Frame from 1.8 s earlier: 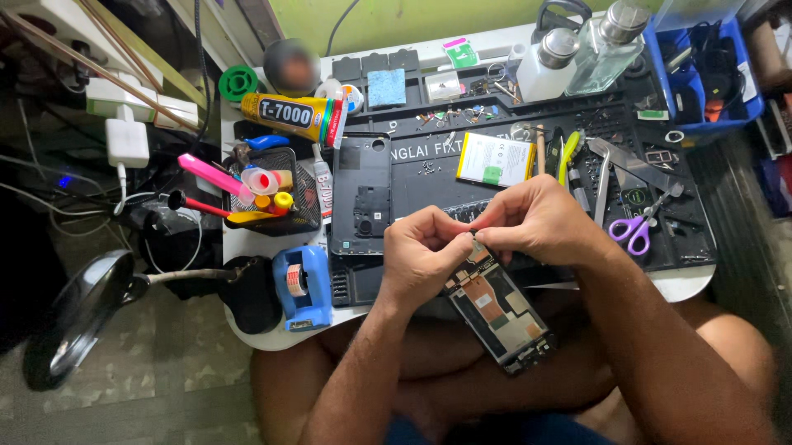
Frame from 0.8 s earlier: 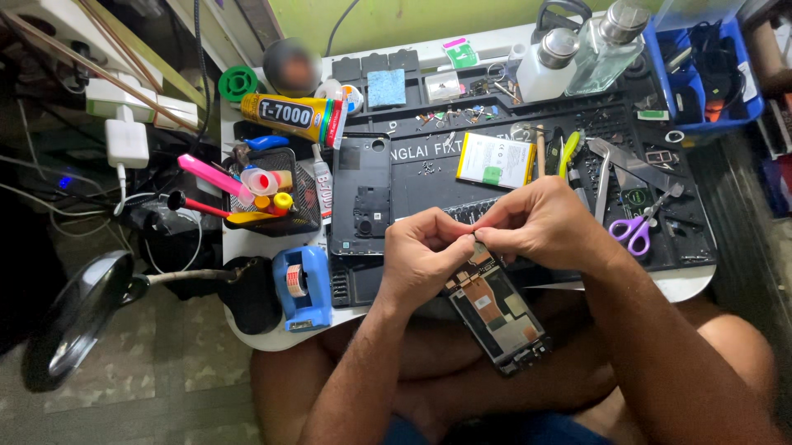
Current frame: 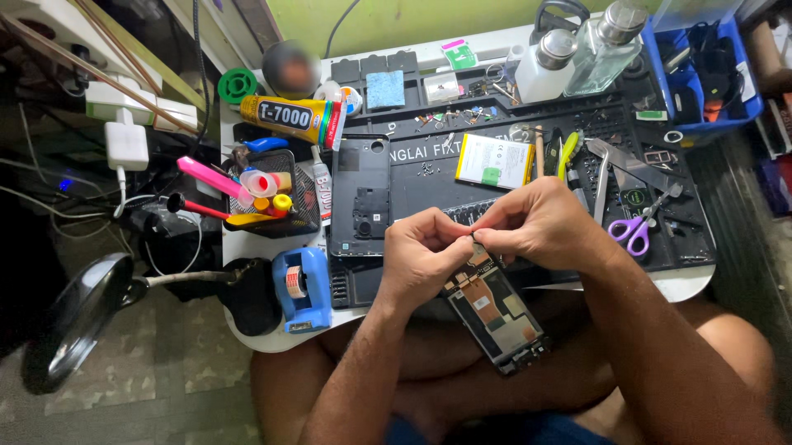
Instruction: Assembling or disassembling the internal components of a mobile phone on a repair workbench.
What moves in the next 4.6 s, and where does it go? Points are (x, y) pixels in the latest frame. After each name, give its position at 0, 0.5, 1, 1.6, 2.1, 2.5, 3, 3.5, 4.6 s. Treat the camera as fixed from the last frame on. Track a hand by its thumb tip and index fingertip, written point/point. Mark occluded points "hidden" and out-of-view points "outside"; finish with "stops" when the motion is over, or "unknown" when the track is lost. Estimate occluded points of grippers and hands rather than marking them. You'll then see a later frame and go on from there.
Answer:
opened phone chassis: (491, 303) (491, 303) (491, 303) (493, 303) (492, 304) (492, 304) (492, 304) (489, 305) (506, 262)
left hand: (474, 239)/(471, 229) (476, 239)/(471, 229) (475, 239)/(469, 228) (468, 237)/(466, 227) (469, 236)/(467, 226) (472, 236)/(467, 227) (472, 237)/(469, 228) (472, 238)/(470, 228) (433, 227)/(439, 223)
right hand: (482, 237)/(474, 235) (482, 237)/(474, 235) (481, 238)/(474, 236) (477, 236)/(472, 237) (477, 234)/(472, 235) (482, 235)/(474, 236) (481, 237)/(474, 238) (477, 239)/(470, 240) (522, 292)/(448, 231)

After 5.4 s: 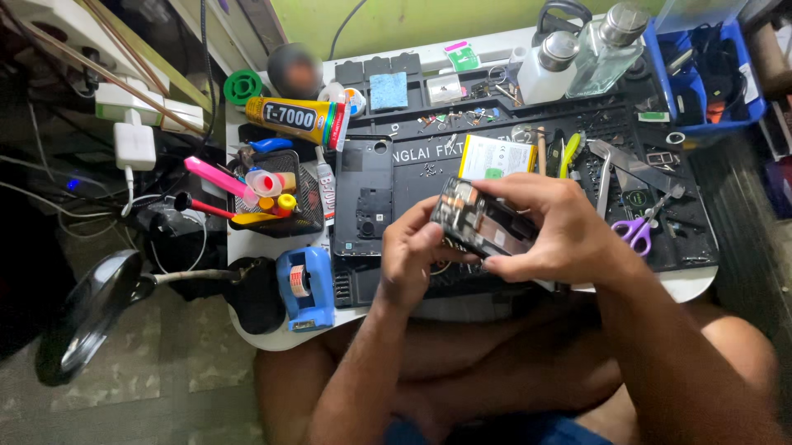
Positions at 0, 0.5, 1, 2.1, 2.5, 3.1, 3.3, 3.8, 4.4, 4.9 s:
opened phone chassis: (497, 230) (468, 266) (470, 268) (477, 286) stops
left hand: (441, 227)/(458, 203) (457, 229)/(454, 232) (462, 229)/(456, 245) (460, 226)/(457, 215) (468, 234)/(465, 224) stops
right hand: (489, 263)/(472, 185) (482, 214)/(484, 199) (483, 207)/(481, 201) (479, 233)/(472, 223) stops

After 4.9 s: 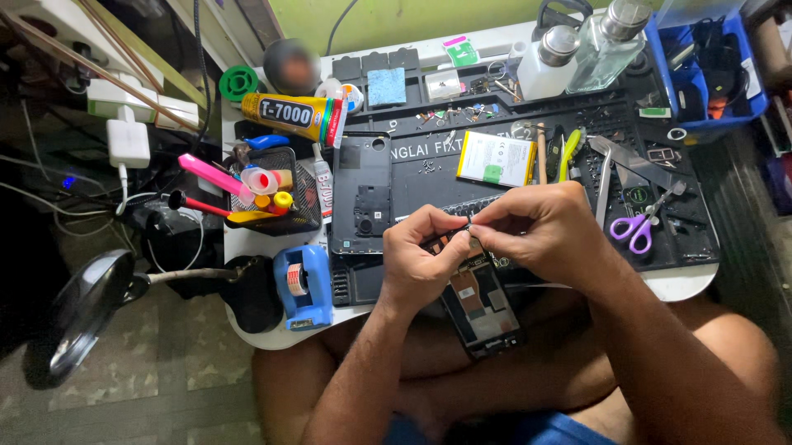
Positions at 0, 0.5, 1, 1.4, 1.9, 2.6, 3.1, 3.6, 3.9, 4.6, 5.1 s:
opened phone chassis: (473, 289) (471, 289) (471, 289) (474, 290) (474, 290) (475, 293) (476, 294) (476, 295) (482, 296) (497, 271) (483, 231)
left hand: (469, 234)/(464, 222) (468, 233)/(465, 221) (471, 234)/(468, 222) (471, 238)/(466, 224) (469, 236)/(466, 224) (470, 234)/(467, 222) (472, 234)/(467, 222) (473, 234)/(468, 223) (470, 230)/(472, 220) (464, 203)/(460, 190) (489, 224)/(463, 182)
right hand: (478, 230)/(478, 224) (479, 231)/(475, 223) (478, 231)/(478, 224) (479, 232)/(477, 225) (480, 232)/(475, 225) (479, 232)/(473, 227) (478, 238)/(474, 229) (476, 237)/(474, 231) (483, 228)/(478, 226) (488, 263)/(467, 237) (494, 212)/(485, 207)

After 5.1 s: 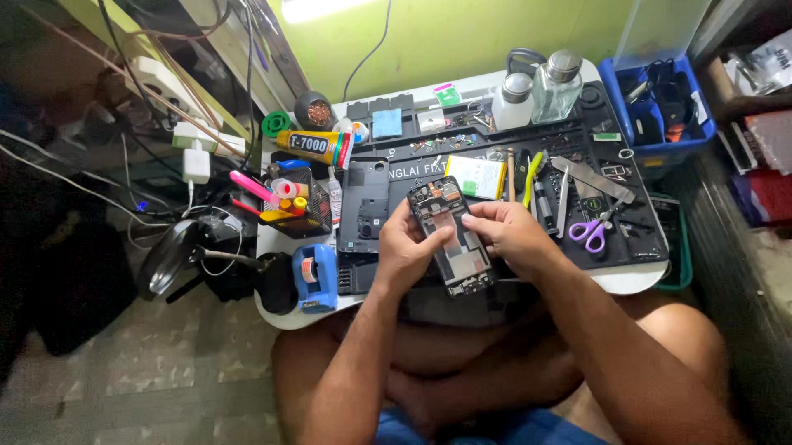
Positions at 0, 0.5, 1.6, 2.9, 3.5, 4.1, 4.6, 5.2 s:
opened phone chassis: (452, 236) (449, 244) (433, 253) (446, 261) stops
left hand: (453, 228)/(436, 199) (439, 228)/(433, 201) (418, 237)/(417, 191) (435, 242)/(430, 200) stops
right hand: (459, 221)/(455, 219) (463, 229)/(459, 210) (467, 245)/(469, 210) (441, 254)/(441, 212) (436, 260)/(438, 222) (438, 260)/(438, 210) (436, 265)/(437, 215) (432, 273)/(433, 219)

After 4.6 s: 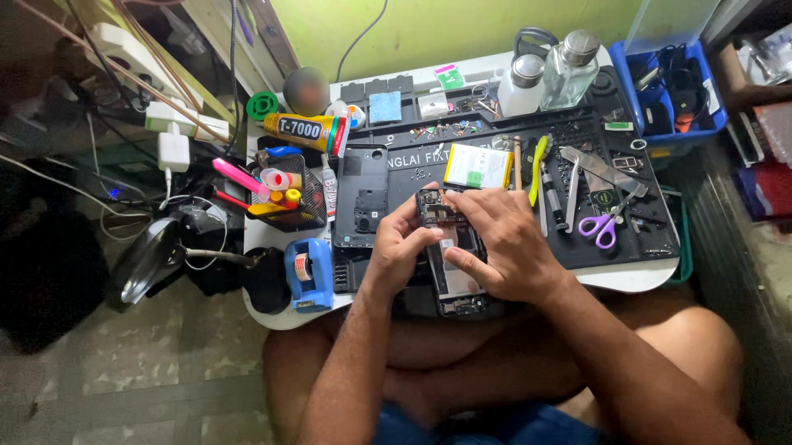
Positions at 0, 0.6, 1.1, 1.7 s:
right hand: (445, 256)/(446, 199) (439, 264)/(441, 204) (491, 177)/(495, 146) (476, 174)/(483, 151)

